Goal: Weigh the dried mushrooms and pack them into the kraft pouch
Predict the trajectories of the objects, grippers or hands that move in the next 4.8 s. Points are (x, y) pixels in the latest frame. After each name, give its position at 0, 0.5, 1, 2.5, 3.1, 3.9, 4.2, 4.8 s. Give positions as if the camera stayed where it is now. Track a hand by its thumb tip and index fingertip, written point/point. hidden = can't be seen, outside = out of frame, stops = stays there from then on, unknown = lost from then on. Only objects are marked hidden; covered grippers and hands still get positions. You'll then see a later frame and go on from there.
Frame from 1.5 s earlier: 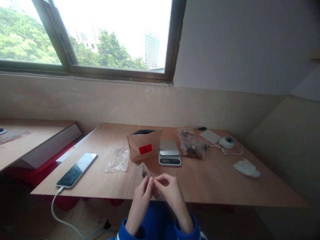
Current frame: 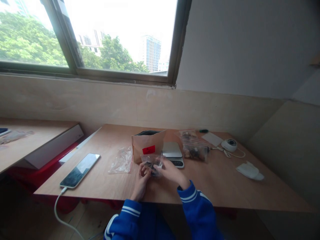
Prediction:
tan dried mushroom: hidden hidden (161, 146) (154, 134) hidden hidden hidden hidden
small dried mushroom: hidden hidden hidden hidden hidden (153, 162) (156, 144) hidden
left hand: (151, 170)/(149, 163) (151, 169)/(150, 165) (149, 168)/(147, 164) (149, 169)/(148, 163) (149, 169)/(147, 163) (148, 169)/(149, 164) (145, 167)/(146, 164) (143, 173)/(145, 163)
right hand: (154, 166)/(151, 159) (157, 165)/(154, 163) (165, 145)/(163, 141) (150, 136)/(151, 132) (151, 136)/(149, 136) (148, 167)/(147, 164) (156, 147)/(154, 141) (158, 159)/(153, 162)

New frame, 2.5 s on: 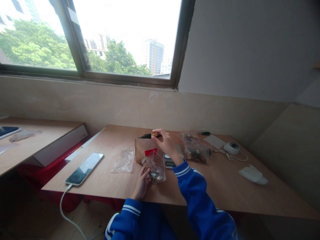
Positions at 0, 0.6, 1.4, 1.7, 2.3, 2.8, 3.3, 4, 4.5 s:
clear zip bag of mushrooms: (154, 167) (155, 167) (155, 171) (152, 168) (151, 171) (155, 174) (155, 173) stops
small dried mushroom: hidden hidden (155, 162) (159, 145) hidden hidden hidden hidden hidden
dark dried mushroom piece: hidden hidden hidden hidden hidden hidden hidden (162, 167) (157, 129)
left hand: (151, 169)/(150, 164) (151, 169)/(149, 164) (150, 169)/(151, 164) (147, 167)/(148, 164) (145, 173)/(147, 163) (148, 168)/(150, 162) stops
right hand: (152, 137)/(153, 133) (154, 137)/(152, 136) (150, 167)/(149, 164) (159, 147)/(156, 141) (160, 159)/(155, 162) (152, 177)/(149, 164) (151, 176)/(152, 167) (162, 169)/(159, 166) (161, 130)/(159, 125)

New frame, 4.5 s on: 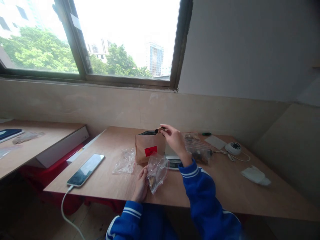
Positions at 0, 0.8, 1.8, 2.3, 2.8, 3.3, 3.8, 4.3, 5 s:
clear zip bag of mushrooms: (157, 173) (156, 173) (157, 173) (154, 171) (156, 171) (156, 173) (156, 174) (158, 173) (160, 187)
light brown dried mushroom: (152, 180) (152, 181) (152, 181) (152, 180) (155, 179) (161, 181) (157, 133) hidden hidden
left hand: (148, 169)/(150, 165) (148, 169)/(150, 166) (147, 168)/(149, 165) (146, 168)/(148, 165) (146, 168)/(148, 165) (146, 167)/(147, 165) (146, 168)/(148, 165) (148, 168)/(150, 164) (157, 170)/(156, 174)
right hand: (161, 130)/(160, 125) (151, 127)/(150, 127) (167, 137)/(164, 139) (159, 169)/(159, 168) (154, 179)/(153, 176) (163, 179)/(165, 179) (156, 130)/(156, 131) (166, 170)/(170, 164) (171, 173)/(165, 174)

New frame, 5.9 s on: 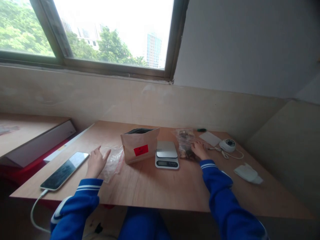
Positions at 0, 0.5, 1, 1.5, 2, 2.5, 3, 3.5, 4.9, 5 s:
clear zip bag of dark mushrooms: (189, 151) (195, 149) (140, 191) (144, 192) (145, 192) (168, 190) (154, 169) (151, 167) (148, 164) (149, 163)
dried mushroom with pale stem: hidden hidden hidden hidden hidden hidden hidden hidden (160, 161) (161, 151)
left hand: (109, 150)/(100, 146) (118, 161)/(118, 155) (151, 188)/(154, 192) (150, 188)/(148, 197) (152, 194)/(153, 199) (156, 198)/(154, 182) (157, 176)/(154, 163) (152, 173)/(152, 174) (146, 172)/(148, 166) (146, 171)/(147, 166)
right hand: (193, 145)/(192, 143) (202, 153)/(202, 154) (154, 185)/(153, 187) (151, 190)/(153, 196) (157, 185)/(158, 188) (184, 176)/(183, 177) (168, 171)/(163, 169) (148, 170)/(147, 164) (157, 162)/(155, 155) (157, 152)/(157, 144)

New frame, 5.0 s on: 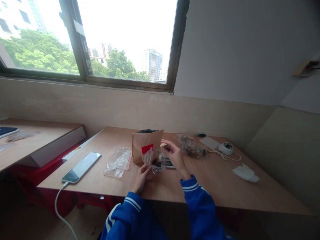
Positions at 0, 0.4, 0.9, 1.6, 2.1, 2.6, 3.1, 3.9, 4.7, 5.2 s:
dried mushroom with pale stem: (166, 147) (150, 129) (150, 132) hidden hidden hidden hidden hidden hidden hidden
dark dried mushroom: hidden hidden hidden hidden hidden (162, 163) (162, 144) hidden hidden hidden
right hand: (162, 147)/(162, 141) (147, 130)/(145, 127) (148, 134)/(144, 129) (161, 142)/(156, 144) (157, 168)/(155, 161) (159, 166)/(156, 163) (162, 147)/(160, 142) (159, 136)/(155, 136) (153, 174)/(149, 163) (154, 165)/(152, 162)

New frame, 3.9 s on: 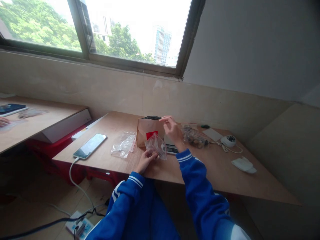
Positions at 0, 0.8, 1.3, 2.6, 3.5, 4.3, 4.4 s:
clear zip bag of dark mushrooms: (156, 147) (155, 147) (159, 145) (159, 146) (162, 149) stops
brown dried mushroom: hidden hidden hidden (168, 143) (150, 116) hidden hidden
left hand: (157, 154)/(157, 150) (150, 149)/(154, 149) (156, 154)/(155, 144) (152, 150)/(155, 150) stops
right hand: (165, 123)/(160, 122) (156, 158)/(153, 148) (157, 150)/(155, 147) (171, 143)/(170, 142) (154, 116)/(152, 117) (166, 153)/(163, 152) (160, 155)/(159, 151)

